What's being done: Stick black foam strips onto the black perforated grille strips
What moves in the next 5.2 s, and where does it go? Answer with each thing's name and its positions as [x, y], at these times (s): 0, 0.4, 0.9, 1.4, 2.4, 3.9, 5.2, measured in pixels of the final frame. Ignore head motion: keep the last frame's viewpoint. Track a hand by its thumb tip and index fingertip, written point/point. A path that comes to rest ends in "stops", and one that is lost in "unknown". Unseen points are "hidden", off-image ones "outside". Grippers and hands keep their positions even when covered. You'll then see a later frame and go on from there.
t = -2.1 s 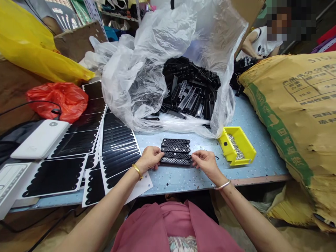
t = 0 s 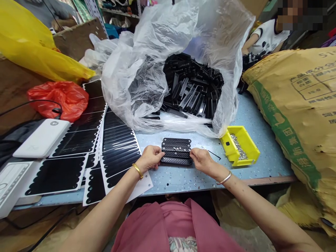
left hand: [165, 153]/[163, 158] [166, 153]/[163, 158] [165, 153]/[162, 158] [165, 153]/[163, 158] [174, 157]/[175, 160] [170, 158]/[162, 157] [168, 160]/[163, 162]
right hand: [192, 154]/[192, 160] [194, 154]/[194, 158] [189, 154]/[192, 157] [189, 155]/[193, 157] [184, 156]/[182, 158] [189, 159]/[193, 159] [189, 157]/[194, 161]

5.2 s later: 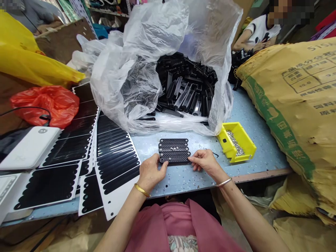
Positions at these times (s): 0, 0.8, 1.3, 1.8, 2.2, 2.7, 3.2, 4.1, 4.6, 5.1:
bunch of small silver screws: [175, 148] [175, 148] [175, 148] [175, 148] [173, 148] [172, 147] [172, 146] [219, 145] [245, 144] hidden
left hand: [166, 161]/[160, 164] [168, 157]/[161, 163] [165, 159]/[160, 162] [163, 153]/[164, 152] [172, 150]/[171, 152] [170, 148]/[172, 152] [167, 145]/[169, 149] [163, 142]/[163, 144] unknown
right hand: [187, 157]/[192, 161] [187, 159]/[193, 161] [187, 159]/[193, 161] [188, 149]/[190, 152] [176, 149]/[175, 150] [176, 148]/[174, 152] [177, 146]/[175, 150] [218, 128]/[216, 131] [242, 144]/[240, 146] [210, 134]/[204, 136]

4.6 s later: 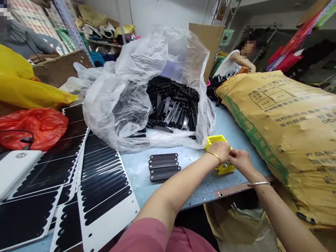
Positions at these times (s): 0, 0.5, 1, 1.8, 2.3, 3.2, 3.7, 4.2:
white backing sheet of black foam strips: [104, 181] [104, 181] [104, 181] [104, 181] [104, 181] [117, 186] stops
black foam strip: [109, 208] [109, 208] [109, 208] [109, 208] [109, 208] [126, 217] [129, 215] [121, 225]
right hand: [227, 155]/[226, 158] [197, 148]/[192, 150] [181, 148]/[174, 152] [198, 147]/[196, 147] [153, 213]/[152, 217] [123, 226]/[123, 223] [113, 231]/[124, 226] [137, 203]/[142, 207]

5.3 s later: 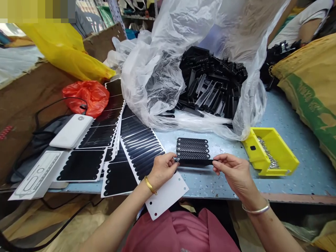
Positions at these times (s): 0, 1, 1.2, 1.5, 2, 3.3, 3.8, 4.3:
left hand: [177, 164]/[180, 160] [178, 163]/[180, 159] [178, 163]/[179, 159] [178, 162]/[179, 159] [178, 163]/[179, 160] [178, 162]/[180, 159] [176, 157]/[179, 163] [177, 158]/[180, 161]
right hand: [212, 162]/[215, 160] [206, 159]/[208, 158] stops

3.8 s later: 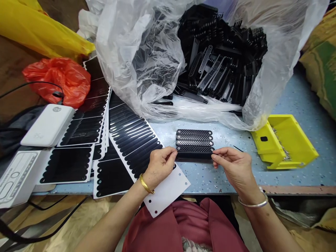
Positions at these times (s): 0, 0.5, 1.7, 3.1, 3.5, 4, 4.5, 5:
left hand: [176, 153]/[178, 159] [176, 154]/[180, 157] [180, 158]/[179, 155] stops

